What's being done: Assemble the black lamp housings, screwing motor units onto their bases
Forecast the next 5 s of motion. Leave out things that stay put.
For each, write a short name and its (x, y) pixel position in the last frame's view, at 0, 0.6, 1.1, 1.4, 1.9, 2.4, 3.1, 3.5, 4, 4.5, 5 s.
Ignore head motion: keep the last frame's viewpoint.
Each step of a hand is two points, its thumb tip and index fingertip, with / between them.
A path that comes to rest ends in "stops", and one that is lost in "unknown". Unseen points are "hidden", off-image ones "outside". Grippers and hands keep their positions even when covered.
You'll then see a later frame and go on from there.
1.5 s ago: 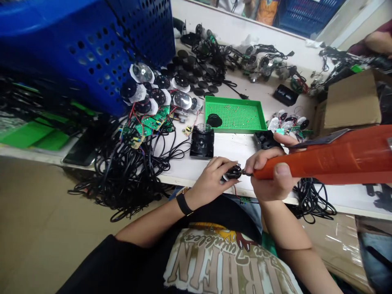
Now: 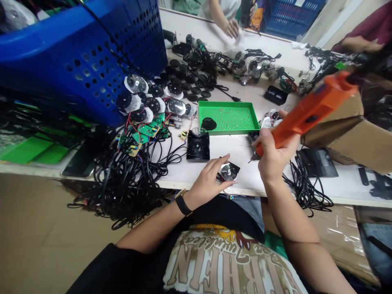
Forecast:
orange electric screwdriver: (309, 111) (293, 98) stops
white motor unit with black disc and wired circuit board: (228, 172) (227, 176) (230, 175) (234, 175) (228, 178) (230, 182) (243, 203) (262, 194) (230, 176) (224, 176) (222, 175)
black housing half with clear lens: (198, 146) (198, 146) (198, 146) (198, 146) (198, 146) (198, 146) (199, 146) (207, 158) (226, 179) stops
left hand: (234, 181)/(231, 155) (239, 191)/(218, 157) (230, 185)/(225, 163) (230, 186)/(228, 168) (224, 177)/(217, 175) (221, 180)/(222, 181) (198, 145)/(190, 137) (205, 152)/(203, 149) (220, 168)/(225, 162) (217, 165)/(220, 160) (216, 164)/(219, 158)
right hand: (261, 128)/(276, 117) (237, 176)/(234, 173) (241, 172)/(238, 170) (241, 170)/(239, 171) (241, 183)/(236, 177) (240, 184)/(239, 177) (257, 198)/(256, 205) (271, 189)/(274, 189) (243, 170)/(242, 174) (236, 169)/(236, 174) (234, 168)/(232, 173)

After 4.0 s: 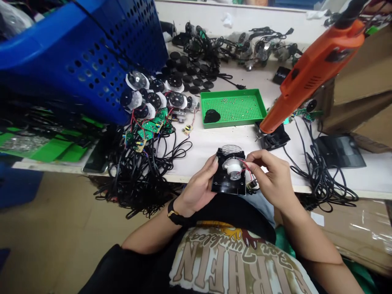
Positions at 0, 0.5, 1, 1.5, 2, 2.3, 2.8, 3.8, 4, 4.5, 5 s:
white motor unit with black disc and wired circuit board: (233, 168) (227, 169) (226, 168) (226, 168) (227, 169) (229, 170) (231, 174) (231, 176) (229, 176) (229, 176) (221, 171)
black housing half with clear lens: (229, 171) (229, 171) (228, 170) (228, 170) (228, 170) (230, 171) (230, 167) (232, 169) (229, 169) (229, 169) (220, 170)
left hand: (221, 160)/(229, 154) (218, 158)/(224, 152) (218, 156)/(223, 151) (220, 158)/(222, 149) (222, 158)/(222, 150) (223, 160)/(223, 150) (228, 164)/(220, 146) (235, 171)/(223, 149) (233, 170)/(220, 150) (235, 169)/(217, 149) (213, 155)/(213, 145)
right hand: (247, 162)/(247, 166) (240, 161)/(240, 166) (238, 160)/(236, 165) (238, 160)/(237, 166) (238, 160)/(238, 167) (240, 162)/(237, 169) (241, 168)/(239, 150) (236, 173)/(233, 151) (244, 164)/(232, 150) (236, 172)/(229, 154) (309, 148)/(311, 133)

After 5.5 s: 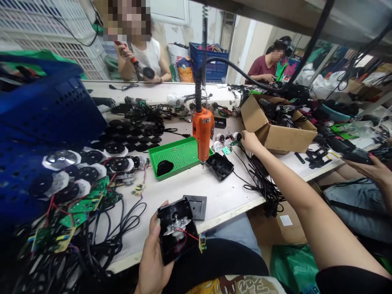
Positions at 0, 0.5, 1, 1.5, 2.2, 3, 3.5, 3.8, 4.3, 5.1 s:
white motor unit with black disc and wired circuit board: (178, 229) (175, 231) (174, 234) (171, 229) (160, 232) (170, 215) (173, 216) (174, 217) (177, 216) (183, 215)
black housing half with clear lens: (178, 229) (174, 231) (173, 230) (171, 226) (163, 227) (169, 213) (171, 213) (171, 213) (176, 213) (179, 214)
left hand: (159, 218)/(164, 205) (156, 219)/(166, 206) (153, 221)/(165, 206) (154, 216)/(164, 206) (136, 229)/(143, 210) (149, 209)/(158, 199) (154, 207)/(160, 199) (177, 221)/(158, 196) (162, 210)/(163, 195) (175, 208)/(166, 195)
right hand: (236, 140)/(238, 137) (232, 148)/(234, 144) (232, 154)/(232, 146) (225, 168)/(224, 167) (209, 230)/(207, 216) (203, 219)/(184, 224) (192, 220)/(190, 230) (188, 221)/(193, 216) (202, 219)/(172, 225) (192, 227)/(186, 233)

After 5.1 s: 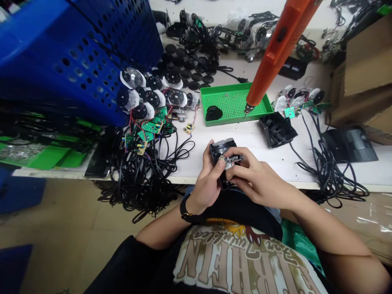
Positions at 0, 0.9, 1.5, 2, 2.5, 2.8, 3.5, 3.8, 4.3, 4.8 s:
white motor unit with black disc and wired circuit board: (229, 164) (226, 165) (218, 163) (216, 164) (213, 168) (217, 166) (221, 161) stops
black housing half with clear lens: (225, 162) (224, 161) (217, 159) (213, 161) (210, 165) (213, 163) (217, 158) stops
left hand: (225, 155)/(213, 140) (220, 154)/(214, 141) (224, 171)/(207, 139) (229, 174)/(196, 139) (228, 177)/(185, 144) (232, 175)/(186, 145) (236, 170)/(191, 138) (234, 170)/(198, 138) (232, 170)/(202, 134) (236, 172)/(201, 133)
right hand: (236, 179)/(230, 181) (227, 178)/(222, 171) (238, 191)/(245, 180) (249, 192)/(249, 188) (242, 185)/(235, 179) (242, 180)/(234, 178) (245, 174)/(239, 171) (248, 177)/(238, 172) (248, 176)/(238, 172) (246, 180)/(238, 169)

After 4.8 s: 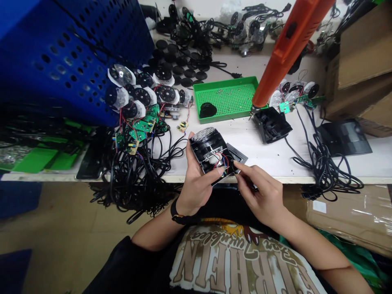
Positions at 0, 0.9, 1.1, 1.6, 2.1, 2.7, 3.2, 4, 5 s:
white motor unit with black disc and wired circuit board: (214, 158) (217, 157) (221, 158) (221, 160) (229, 162) (229, 167) (223, 161) (218, 160) hidden
black housing half with clear lens: (212, 154) (216, 152) (220, 153) (218, 155) (228, 157) (227, 159) (220, 159) (214, 159) (216, 160)
black housing half with bracket: (272, 124) (272, 124) (272, 124) (272, 124) (272, 124) (272, 124) (272, 124) (306, 138) (226, 151)
left hand: (228, 168)/(193, 131) (228, 167)/(199, 128) (231, 169)/(204, 129) (232, 171)/(202, 131) (232, 173)/(211, 133) (229, 167)/(215, 135) (225, 155)/(209, 135) (214, 153)/(205, 136) (200, 149)/(208, 135)
right hand: (240, 176)/(231, 166) (240, 175)/(232, 170) (239, 169)/(233, 163) (238, 167)/(232, 163) (252, 163)/(255, 148) (236, 167)/(237, 141) (244, 162)/(249, 133) (291, 141)/(334, 110) (220, 170)/(240, 113)

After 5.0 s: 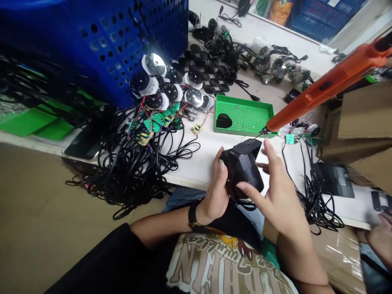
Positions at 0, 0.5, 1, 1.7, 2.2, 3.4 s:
black housing half with clear lens: (230, 173) (235, 175) (237, 177) (227, 166) (227, 166) (229, 179)
black housing half with bracket: (245, 167) (258, 179) (251, 182) (242, 169) (240, 165) (241, 184)
left hand: (222, 160)/(224, 146) (226, 169)/(225, 151) (231, 174)/(227, 152) (246, 169)/(229, 151) (234, 159)/(238, 159) (241, 186)/(227, 162)
right hand: (237, 185)/(268, 138) (247, 197)/(268, 168) (244, 199)/(262, 169) (239, 205)/(256, 163) (236, 189)/(253, 169) (250, 197)/(245, 175)

